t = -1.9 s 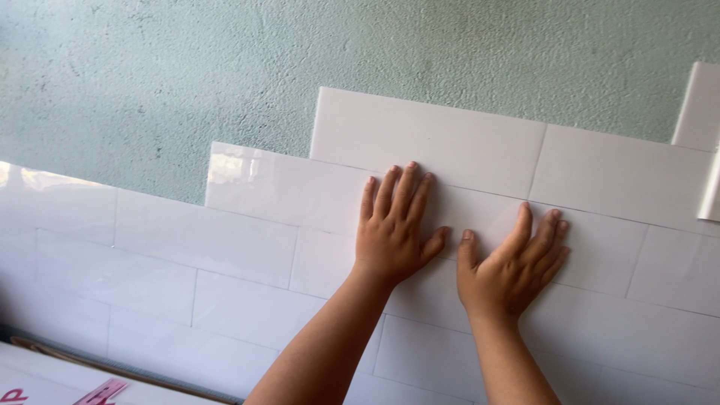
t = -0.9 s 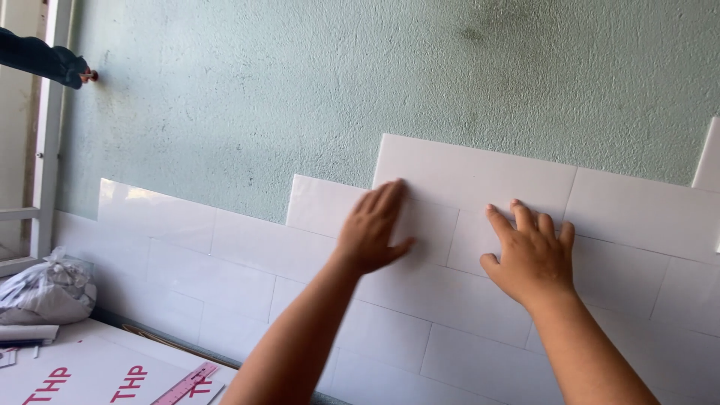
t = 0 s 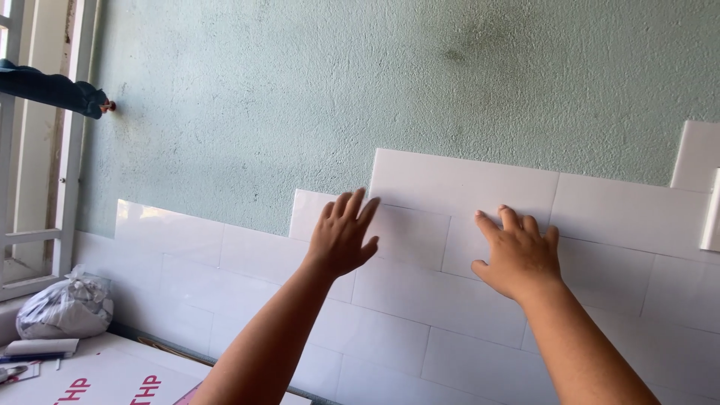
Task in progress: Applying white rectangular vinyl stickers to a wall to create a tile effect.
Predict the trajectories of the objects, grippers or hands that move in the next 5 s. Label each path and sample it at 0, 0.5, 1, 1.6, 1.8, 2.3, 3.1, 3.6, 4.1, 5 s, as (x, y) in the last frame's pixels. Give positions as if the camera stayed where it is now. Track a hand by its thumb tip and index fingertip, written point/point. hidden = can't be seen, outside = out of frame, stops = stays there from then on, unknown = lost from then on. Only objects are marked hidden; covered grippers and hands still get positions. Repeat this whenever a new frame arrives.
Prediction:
left hand: (374, 241)/(376, 200) (449, 263)/(452, 205) (448, 263)/(451, 204) (451, 262)/(452, 204) (463, 254)/(455, 200) (476, 240)/(472, 198) stops
right hand: (480, 261)/(480, 218) (492, 253)/(475, 203) (494, 226)/(482, 175) (529, 226)/(548, 190) (531, 253)/(549, 221) (529, 270)/(550, 235) (533, 270)/(546, 233) (533, 270)/(538, 232) (532, 271)/(560, 234) (532, 270)/(562, 234)

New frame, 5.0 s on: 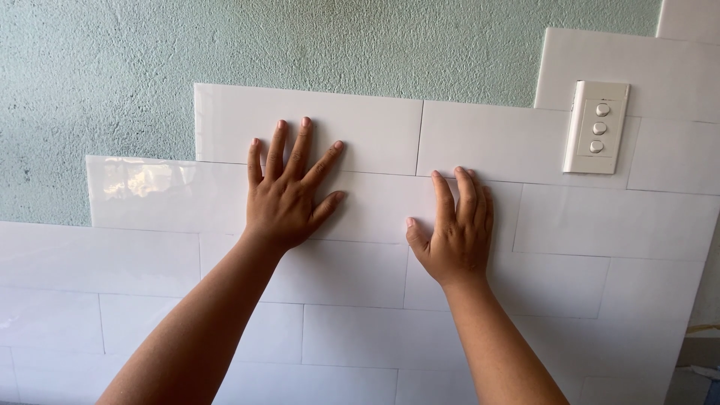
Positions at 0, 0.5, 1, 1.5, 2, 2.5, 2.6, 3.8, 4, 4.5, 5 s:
right hand: (411, 218)/(436, 174) (411, 218)/(436, 173) (411, 217)/(436, 173) (411, 217)/(435, 173) (411, 217)/(424, 171) (412, 216)/(412, 174) (412, 216)/(413, 174) (411, 217)/(432, 168) (412, 218)/(420, 170) (413, 191)/(422, 140) (427, 163)/(428, 117)

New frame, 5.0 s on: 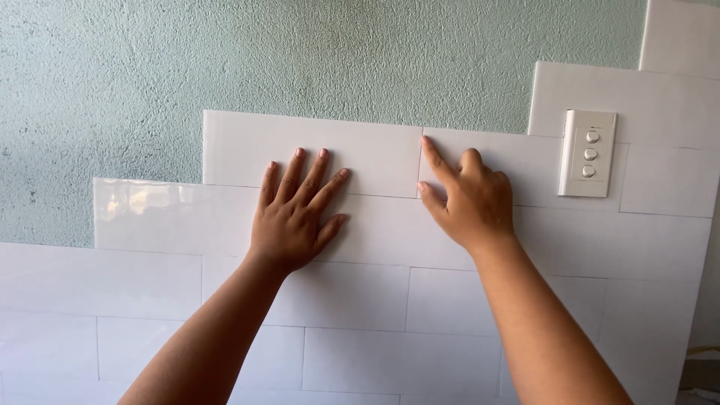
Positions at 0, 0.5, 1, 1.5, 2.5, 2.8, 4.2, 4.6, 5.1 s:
left hand: (344, 215)/(345, 170) (343, 216)/(344, 170) (343, 215)/(344, 170) (343, 216)/(344, 170) (343, 216)/(345, 170) (344, 216)/(345, 170) (353, 236)/(330, 176) (347, 265)/(333, 181) (322, 274)/(331, 178)
right hand: (425, 185)/(426, 142) (430, 201)/(417, 166) (431, 203)/(418, 168) (421, 213)/(422, 164) (417, 219)/(420, 169) (417, 218)/(418, 169) (429, 230)/(454, 185) (420, 262)/(448, 206) (447, 273)/(445, 213)

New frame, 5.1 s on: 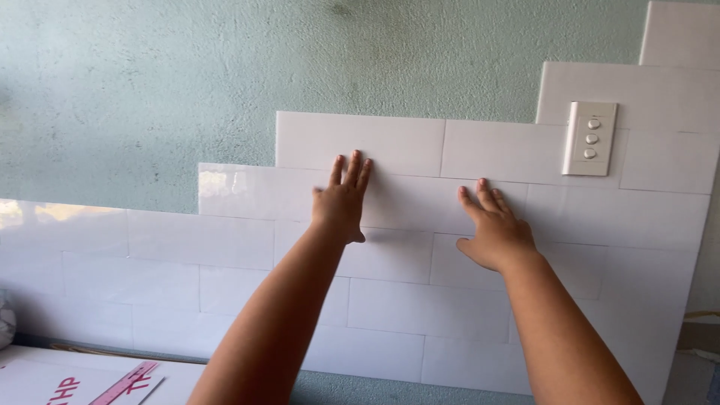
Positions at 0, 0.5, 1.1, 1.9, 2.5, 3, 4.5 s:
white rectangular vinyl tile sticker: (359, 144) (364, 135) (354, 183) (355, 172) (343, 172) (338, 172) (344, 87)
left hand: (360, 242)/(367, 165) (391, 196)/(394, 138) (391, 225)/(390, 195) (389, 195)/(387, 181) (389, 197)/(378, 177) (396, 203)/(366, 182) (378, 126)/(356, 87)
right hand: (464, 243)/(463, 193) (467, 184)/(464, 160) (454, 214)/(449, 203) (448, 185)/(442, 173) (450, 189)/(445, 176) (450, 189)/(445, 172) (435, 133)/(438, 102)

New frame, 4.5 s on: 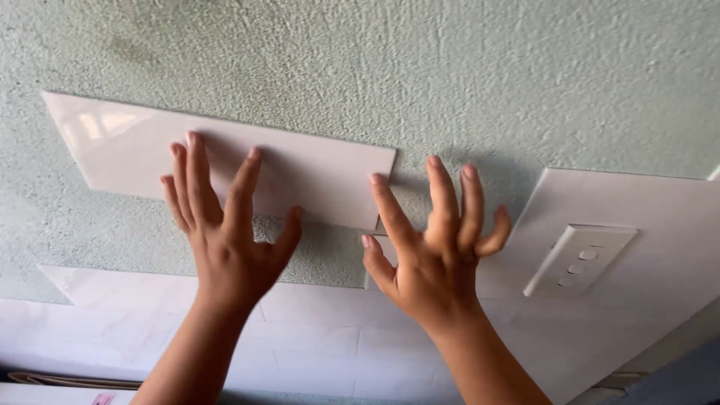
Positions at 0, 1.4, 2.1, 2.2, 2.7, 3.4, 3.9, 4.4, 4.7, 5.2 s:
white rectangular vinyl tile sticker: (228, 169) (353, 192) (339, 197) (340, 197) (360, 197) (362, 199) (344, 193) stops
left hand: (294, 206)/(252, 154) (319, 234)/(293, 195) (311, 241)/(282, 199) (311, 243)/(281, 200) (364, 262)/(338, 220) (410, 263)/(403, 227) (411, 261)/(393, 218) stops
right hand: (367, 231)/(375, 182) (497, 247)/(503, 211) (451, 272)/(465, 238) (452, 273)/(464, 242) (456, 273)/(466, 247) (459, 276)/(470, 252) (471, 259)/(512, 218) (479, 224)/(528, 175) (480, 222)/(520, 177) (477, 224)/(521, 174)

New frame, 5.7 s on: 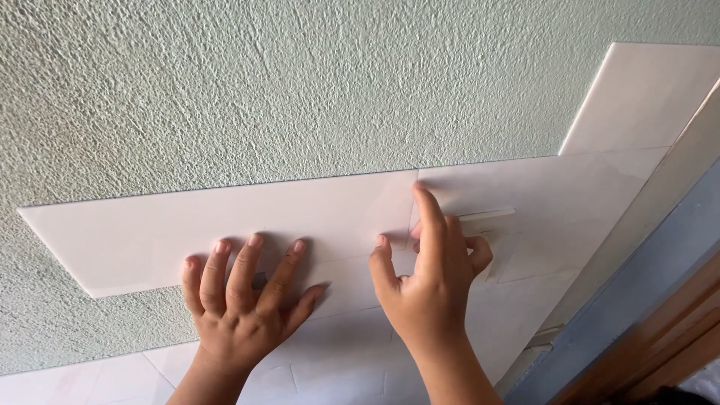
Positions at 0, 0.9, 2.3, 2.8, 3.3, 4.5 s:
left hand: (328, 287)/(299, 246) (327, 289)/(300, 250) (327, 281)/(312, 268) (327, 284)/(314, 267) (328, 284)/(316, 265) (320, 291)/(309, 269)
right hand: (386, 242)/(416, 194) (385, 248)/(422, 200) (372, 295)/(388, 259) (372, 296)/(388, 260) (373, 295)/(389, 259) (367, 296)/(384, 259)

